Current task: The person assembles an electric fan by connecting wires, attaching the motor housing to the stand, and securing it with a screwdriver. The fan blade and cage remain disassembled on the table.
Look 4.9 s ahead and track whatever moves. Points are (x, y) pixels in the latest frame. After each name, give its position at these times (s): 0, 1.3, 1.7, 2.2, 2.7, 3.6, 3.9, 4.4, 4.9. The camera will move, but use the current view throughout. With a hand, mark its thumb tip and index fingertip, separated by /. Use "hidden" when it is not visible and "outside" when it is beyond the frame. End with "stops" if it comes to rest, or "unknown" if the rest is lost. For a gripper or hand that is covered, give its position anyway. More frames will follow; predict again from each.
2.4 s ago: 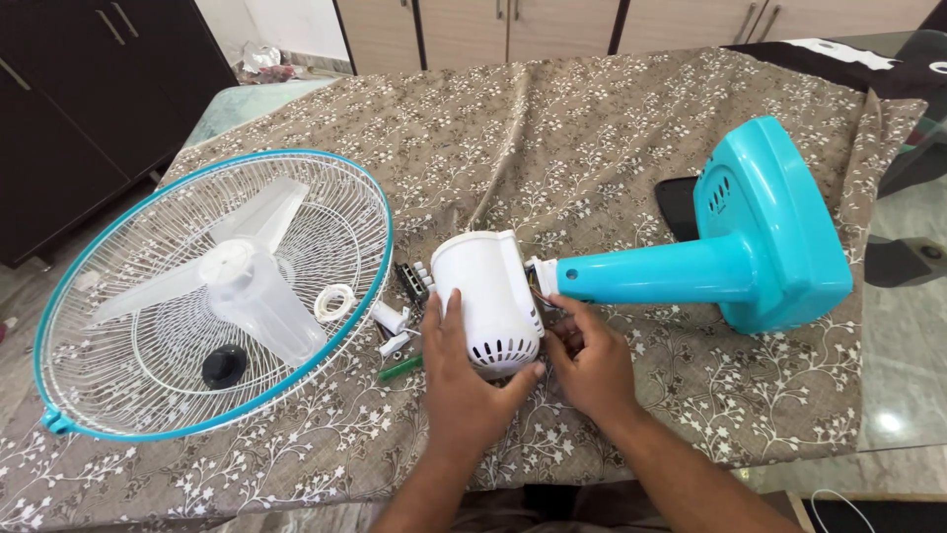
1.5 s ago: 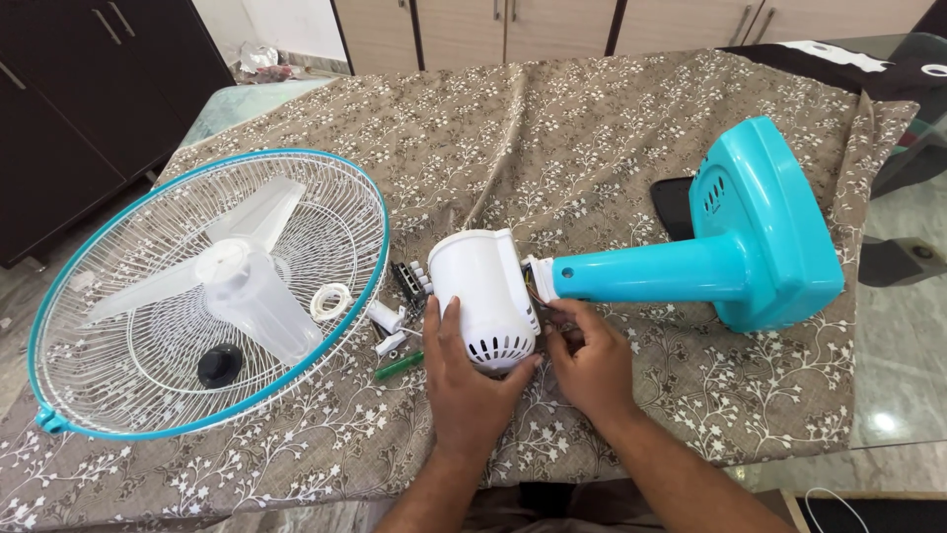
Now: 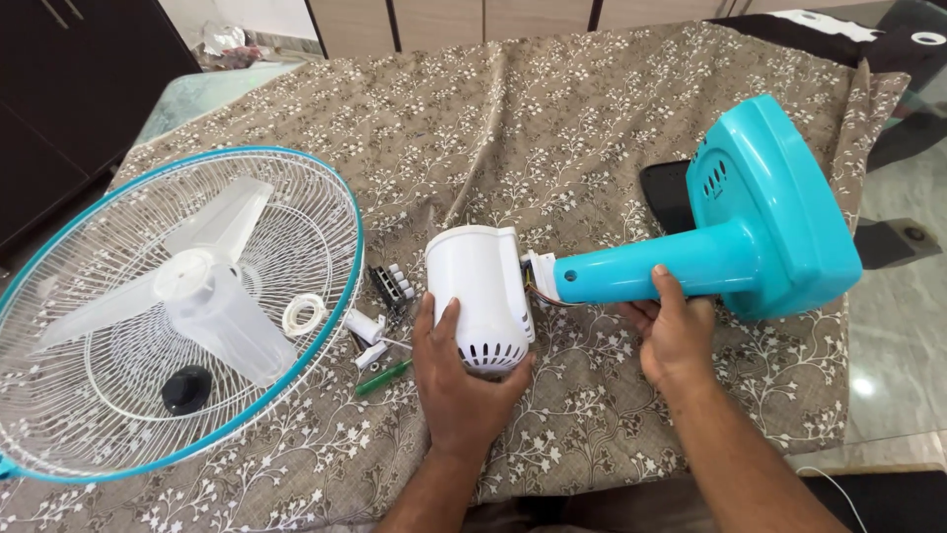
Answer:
white fan motor housing: (478, 295) (460, 296) (459, 296) (459, 297) (461, 293) (473, 294) (470, 292) (473, 291) (477, 301)
turquoise fan stand: (732, 241) (740, 230) (745, 236) (749, 245) (751, 252) (733, 250) stops
left hand: (527, 362)/(452, 302) (539, 290)/(550, 257) (538, 294)/(551, 257) (537, 297)/(551, 257) (556, 305)/(566, 244) (377, 384)/(375, 371) (354, 402)/(351, 380) (395, 384)/(363, 359) (377, 403)/(373, 391)
right hand: (660, 270)/(656, 265) (584, 312)/(573, 251) (586, 315)/(572, 253) (583, 319)/(571, 254) (582, 328)/(574, 253) (484, 361)/(490, 344) (460, 369)/(465, 351) (442, 374)/(446, 352) (417, 435)/(417, 405)

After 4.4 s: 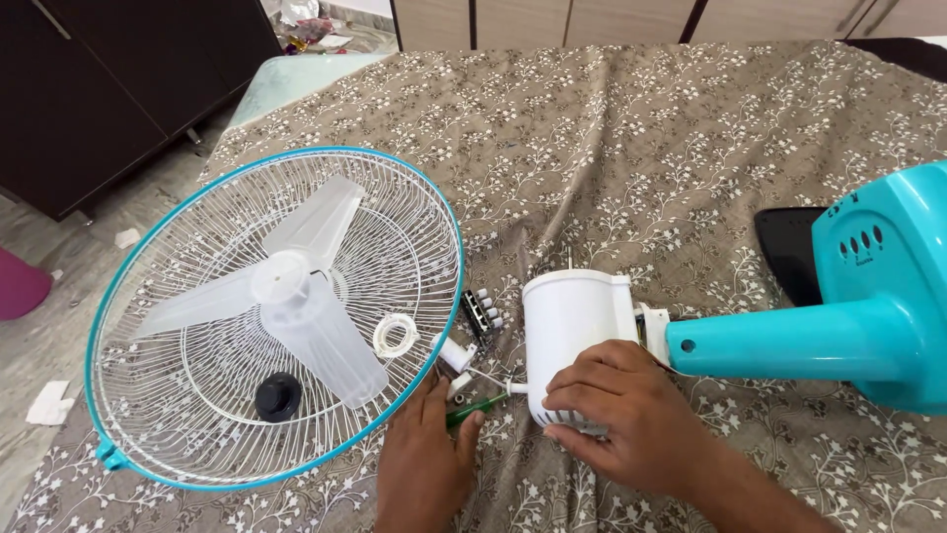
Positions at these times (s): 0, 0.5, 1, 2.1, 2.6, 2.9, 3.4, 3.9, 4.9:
small metal screw: hidden (440, 406) (440, 406) hidden (491, 453) (628, 453) (731, 470) (751, 427) (732, 394)
left hand: (474, 416)/(439, 381) (454, 434)/(448, 418) (447, 435)/(442, 415) (443, 443)/(438, 421) (491, 447)/(480, 438) (626, 469)/(612, 442) (702, 454)/(702, 449) (700, 434)/(705, 411) (715, 399)/(697, 354)
right hand: (547, 434)/(553, 410) (514, 494)/(514, 461) (473, 484)/(467, 426) (486, 476)/(476, 460) (564, 518)/(554, 514) (663, 449)/(643, 460) (725, 437)/(717, 461) (758, 404)/(753, 397) (756, 392)/(752, 376)

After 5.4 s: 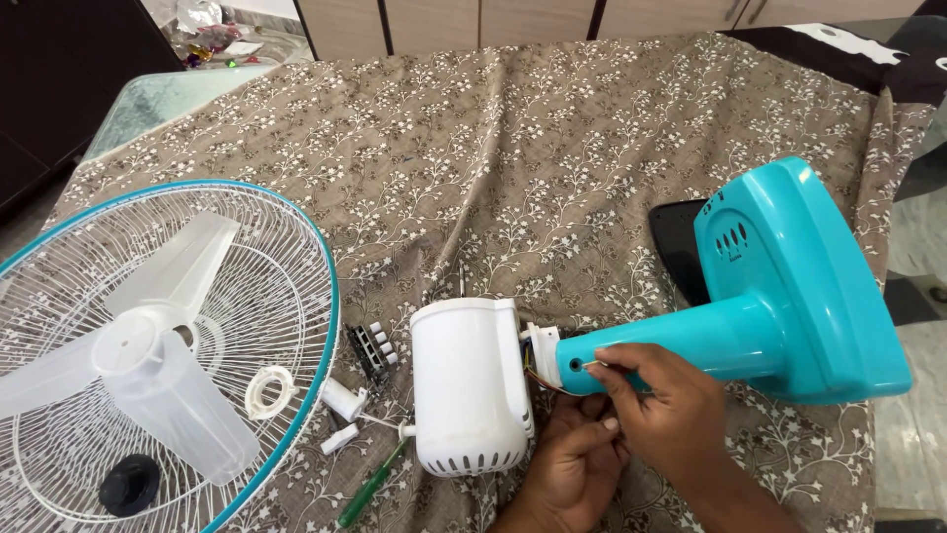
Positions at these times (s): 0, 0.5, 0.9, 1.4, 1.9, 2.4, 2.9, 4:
left hand: (610, 422)/(602, 368) (604, 416)/(597, 371) (604, 420)/(598, 366) (602, 418)/(594, 362) (591, 412)/(581, 366) (584, 411)/(583, 368) (588, 410)/(588, 366) (590, 412)/(578, 364)
right hand: (593, 367)/(607, 351) (582, 373)/(588, 362) (579, 380)/(583, 368) (578, 389)/(583, 359) (581, 389)/(584, 363) (579, 390)/(584, 365) (580, 387)/(582, 357) unknown

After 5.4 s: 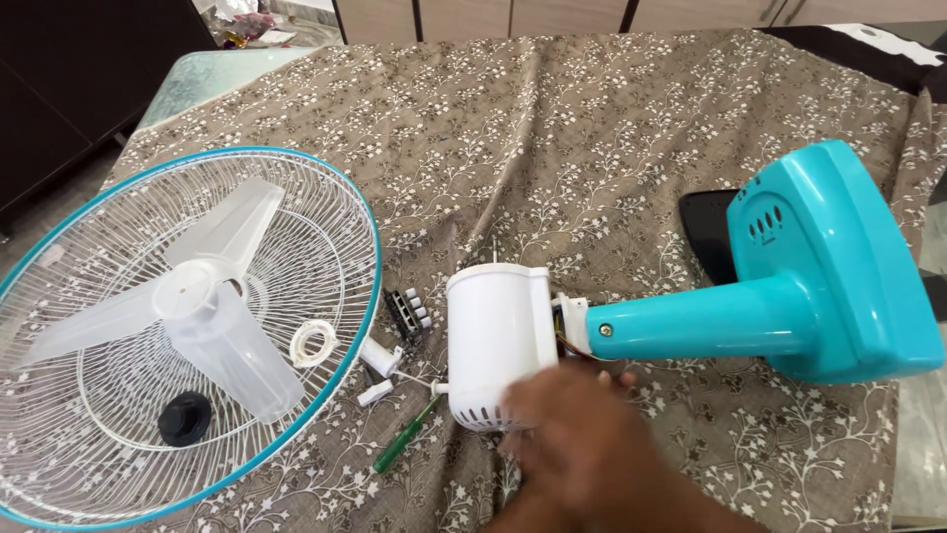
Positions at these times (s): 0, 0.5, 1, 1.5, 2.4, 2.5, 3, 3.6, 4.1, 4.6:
green-handled screwdriver: (405, 435) (405, 435) (393, 501) (648, 359) (668, 299) (663, 298) (646, 300) (638, 305) (627, 303) (629, 303)
left hand: (598, 389)/(609, 367) (607, 388)/(596, 356) (621, 404)/(596, 353) (608, 394)/(608, 377) (582, 343)/(590, 342) (584, 341)/(591, 342) (581, 339)/(592, 344) (581, 339)/(591, 337) (583, 341)/(596, 347) (586, 343)/(594, 348)
right hand: (518, 452)/(519, 407) (425, 503)/(387, 452) (423, 516)/(404, 486) (658, 368)/(667, 336) (667, 301)/(686, 270) (664, 304)/(683, 271) (637, 305)/(662, 268) (618, 314)/(656, 276) (613, 313)/(641, 272) (602, 304)/(624, 271)

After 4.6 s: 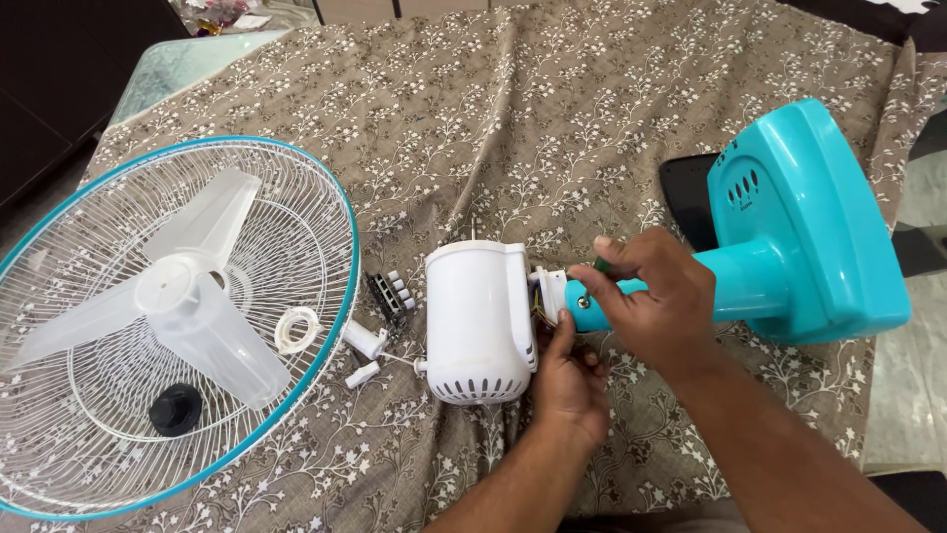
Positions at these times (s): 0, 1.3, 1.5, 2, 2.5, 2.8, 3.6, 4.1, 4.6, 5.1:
green-handled screwdriver: (599, 268) (618, 286) (615, 279) (610, 274) (610, 275) (619, 275) (614, 272) (611, 275) stops
left hand: (566, 312)/(575, 317) (582, 334)/(577, 324) (582, 334)/(576, 322) (583, 335)/(572, 322) (583, 336)/(571, 325) (585, 339)/(572, 326) stops
right hand: (576, 272)/(596, 237) (598, 295)/(614, 259) (604, 284)/(616, 253) (589, 274)/(602, 248) (595, 273)/(614, 242) (593, 276)/(617, 250) (590, 277)/(616, 249) (587, 282)/(613, 243) (591, 278)/(609, 241) (586, 287)/(606, 246)

